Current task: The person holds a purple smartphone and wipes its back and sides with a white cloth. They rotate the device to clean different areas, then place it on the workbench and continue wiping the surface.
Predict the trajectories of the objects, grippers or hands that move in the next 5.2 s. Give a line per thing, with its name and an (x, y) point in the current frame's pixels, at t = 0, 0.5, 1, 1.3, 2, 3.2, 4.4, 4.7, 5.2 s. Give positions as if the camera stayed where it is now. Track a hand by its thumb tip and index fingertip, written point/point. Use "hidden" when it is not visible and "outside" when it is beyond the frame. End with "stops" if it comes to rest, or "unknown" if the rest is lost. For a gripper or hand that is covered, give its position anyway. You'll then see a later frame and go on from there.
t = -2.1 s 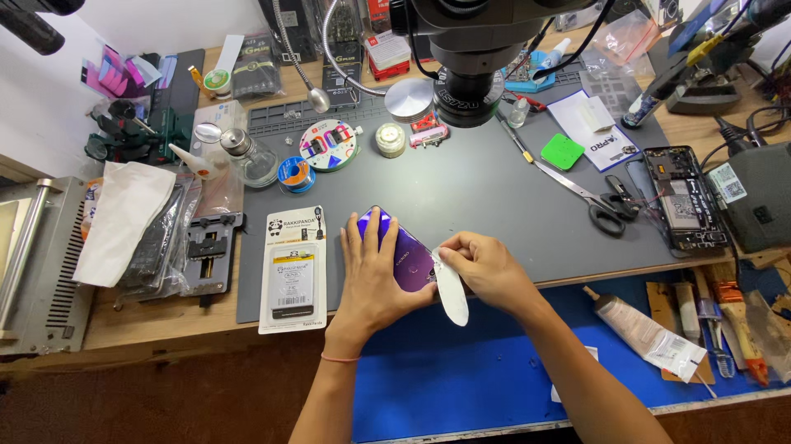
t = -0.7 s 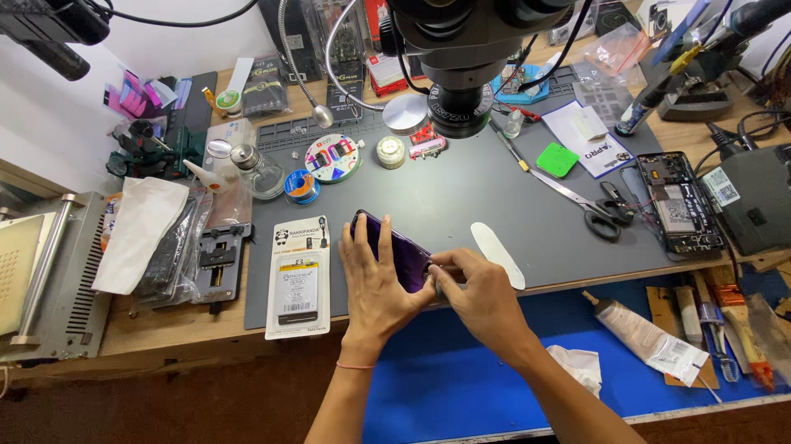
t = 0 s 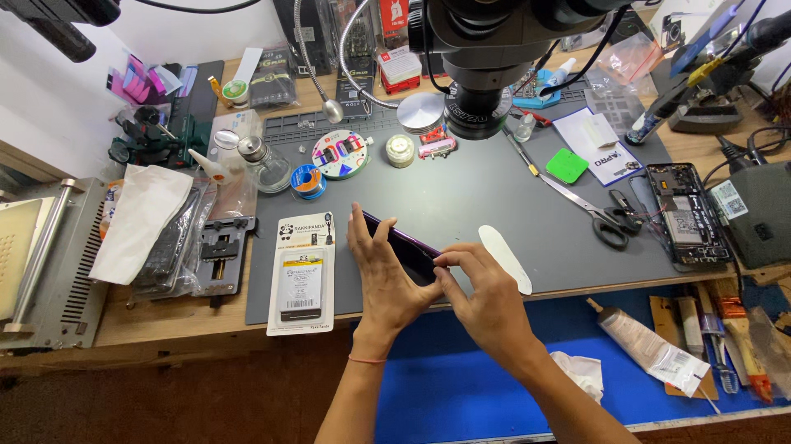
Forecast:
purple smartphone: (403, 250) (404, 250) (406, 250) (413, 245) (437, 225) (426, 223) (417, 250) (405, 257) (408, 268)
flat white oval wipe: (506, 259) (506, 259) (506, 259) (506, 259) (506, 259) hidden hidden (466, 298) hidden
left hand: (443, 274)/(395, 216) (433, 266)/(396, 221) (443, 271)/(394, 213) (449, 279)/(393, 202) (453, 249)/(424, 201) (454, 255)/(408, 191) (404, 230)/(403, 213) (370, 225)/(375, 202) (367, 228)/(383, 214)
right hand: (439, 272)/(435, 262) (431, 275)/(428, 254) (429, 262)/(425, 253) (447, 258)/(442, 247) (455, 278)/(455, 263) (463, 244)/(465, 246) (453, 252)/(451, 255) (441, 261)/(441, 273) (439, 263)/(448, 289)

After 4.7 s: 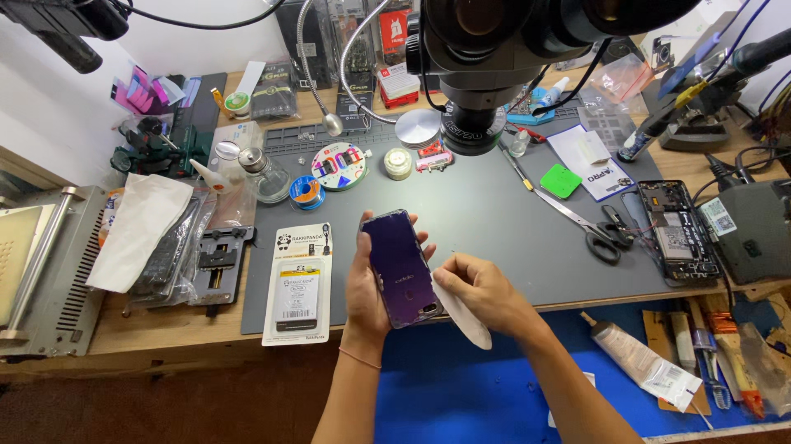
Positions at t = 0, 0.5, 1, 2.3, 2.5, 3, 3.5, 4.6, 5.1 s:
purple smartphone: (402, 268) (404, 279) (405, 279) (415, 292) (415, 293) (417, 295) (403, 276) (425, 273) (418, 273)
flat white oval wipe: (461, 310) hidden hidden hidden hidden hidden hidden (518, 267) (518, 267)
left hand: (367, 236)/(373, 213) (364, 239)/(381, 225) (368, 239)/(387, 224) (391, 237)/(416, 231) (390, 237)/(415, 231) (388, 245)/(412, 238) (362, 239)/(383, 218) (430, 254)/(410, 217) (408, 246)/(387, 221)
right hand: (437, 272)/(437, 285) (434, 274)/(444, 300) (435, 266)/(444, 297) (442, 241)/(447, 269) (442, 240)/(446, 266) (440, 230)/(443, 254) (467, 237)/(467, 234) (429, 272)/(419, 243) (428, 280)/(423, 252)

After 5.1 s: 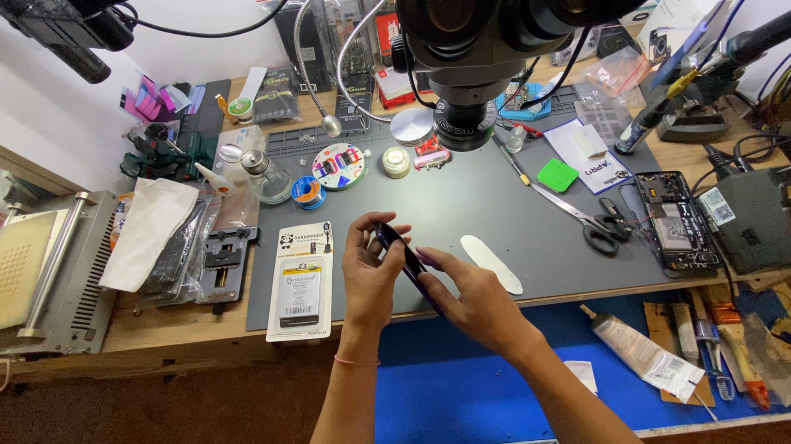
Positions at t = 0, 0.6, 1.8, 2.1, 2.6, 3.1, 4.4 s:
purple smartphone: (414, 268) (405, 268) (404, 242) (411, 230) (412, 237) (409, 238) (401, 229)
left hand: (404, 242)/(384, 218) (384, 240)/(366, 219) (399, 258)/(392, 229) (398, 245)/(378, 238) (400, 243)/(410, 227) (395, 249)/(409, 233) (403, 231)/(413, 245)
right hand: (423, 274)/(418, 247) (434, 285)/(422, 265) (447, 272)/(442, 253) (447, 269)/(437, 249) (458, 255)/(449, 246) (462, 235)/(457, 247) (426, 236)/(406, 229)

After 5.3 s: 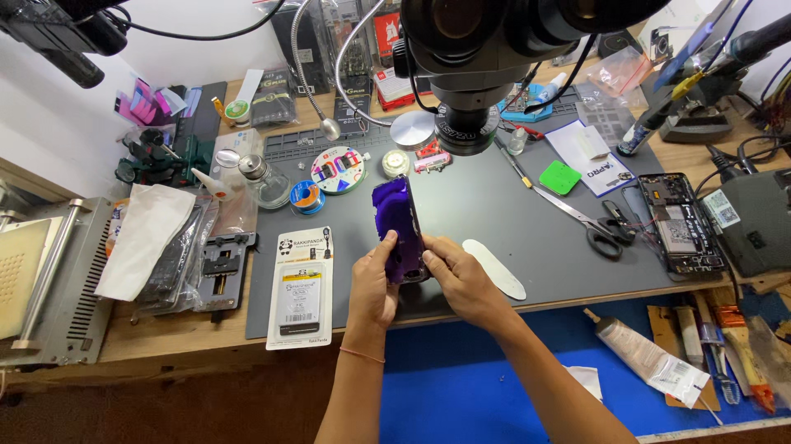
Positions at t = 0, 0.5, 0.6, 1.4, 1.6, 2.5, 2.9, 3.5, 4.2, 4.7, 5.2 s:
purple smartphone: (399, 231) (395, 234) (396, 234) (391, 235) (389, 235) (405, 238) (411, 239) (414, 239) (414, 241) (415, 244) (407, 240)
flat white oval wipe: (494, 269) (471, 250) (469, 253) (450, 302) (433, 297) (448, 288) (448, 280) (444, 267) (447, 272) (445, 277) (459, 275)
left hand: (395, 230)/(405, 242) (394, 231)/(397, 248) (394, 230)/(398, 248) (390, 232)/(392, 250) (386, 234)/(389, 248) (405, 237)/(409, 268) (411, 237)/(414, 270) (415, 240)/(418, 267) (419, 243)/(420, 270) (416, 246)/(419, 270) (409, 248)/(415, 271)
right hand: (424, 251)/(407, 233) (462, 256)/(471, 251) (462, 256)/(471, 249) (423, 257)/(429, 258) (414, 254)/(419, 255) (434, 246)/(438, 249) (444, 242)/(445, 258) (446, 238)/(448, 257) (447, 233)/(448, 254) (449, 234)/(448, 250) (430, 246)/(435, 239)

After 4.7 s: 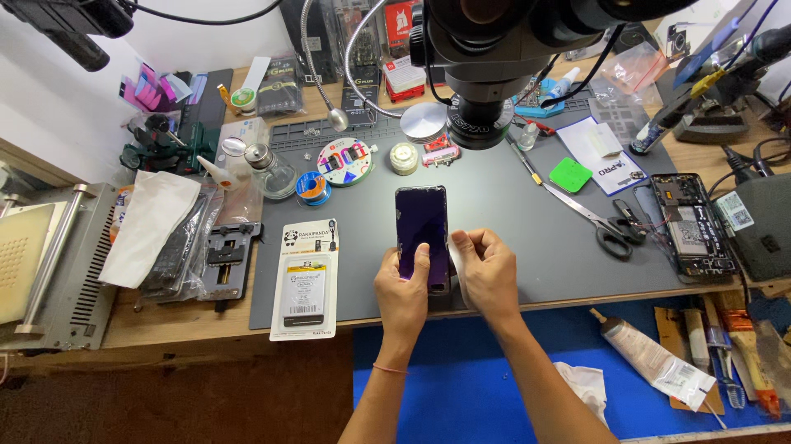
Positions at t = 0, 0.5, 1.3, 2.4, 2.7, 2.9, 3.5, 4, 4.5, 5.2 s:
purple smartphone: (423, 239) (415, 235) (406, 235) (413, 245) (417, 251) (418, 256) (408, 258) (408, 251) (408, 250) (427, 265)
flat white oval wipe: (459, 274) (474, 272) (506, 267) (506, 267) (506, 267) (506, 267) (506, 267) (506, 267) (506, 267) (494, 254)
left hand: (424, 241)/(426, 266) (418, 243)/(422, 266) (398, 254)/(420, 263) (434, 259)/(390, 203) (441, 272)/(394, 206) (440, 276)/(398, 211) (429, 277)/(387, 215) (409, 254)/(365, 204) (359, 232)/(373, 197) (459, 268)/(429, 218)
right hand: (457, 230)/(456, 246) (439, 242)/(444, 234) (471, 267)/(486, 294) (425, 260)/(407, 220) (427, 263)/(414, 232) (421, 256)/(410, 231) (410, 253)/(400, 235) (412, 262)/(401, 238) (420, 272)/(413, 252) (481, 263)/(488, 243)

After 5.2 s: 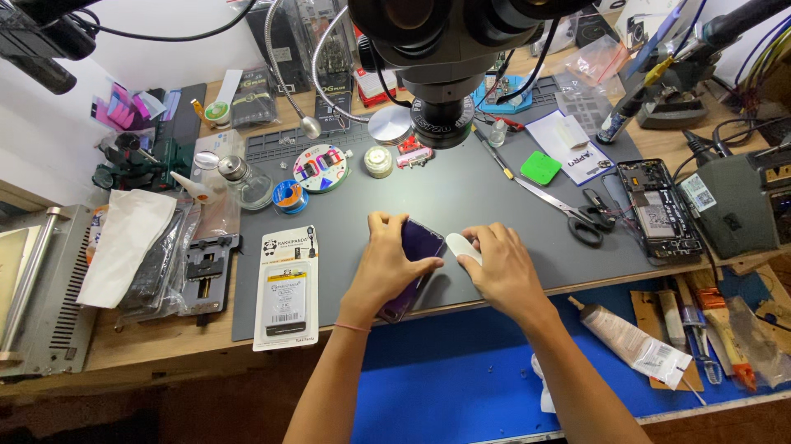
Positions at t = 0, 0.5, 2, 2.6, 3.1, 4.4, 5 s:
purple smartphone: (407, 265) (409, 254) (407, 254) (406, 258) (412, 260) (366, 215) (391, 244)
flat white oval wipe: (467, 250) (463, 226) (460, 241) (491, 255) (464, 276) (506, 271) (506, 271)
left hand: (438, 266)/(406, 219) (436, 270)/(427, 213) (438, 270)/(428, 216) (397, 298)/(377, 247) (407, 308)/(389, 255) (329, 240)/(364, 222) (396, 289)/(390, 254)
right hand: (460, 260)/(466, 240) (461, 217)/(463, 226) (451, 234)/(465, 244) (490, 242)/(486, 245) (464, 264)/(461, 269) (404, 319)/(401, 282) (410, 334)/(422, 259)

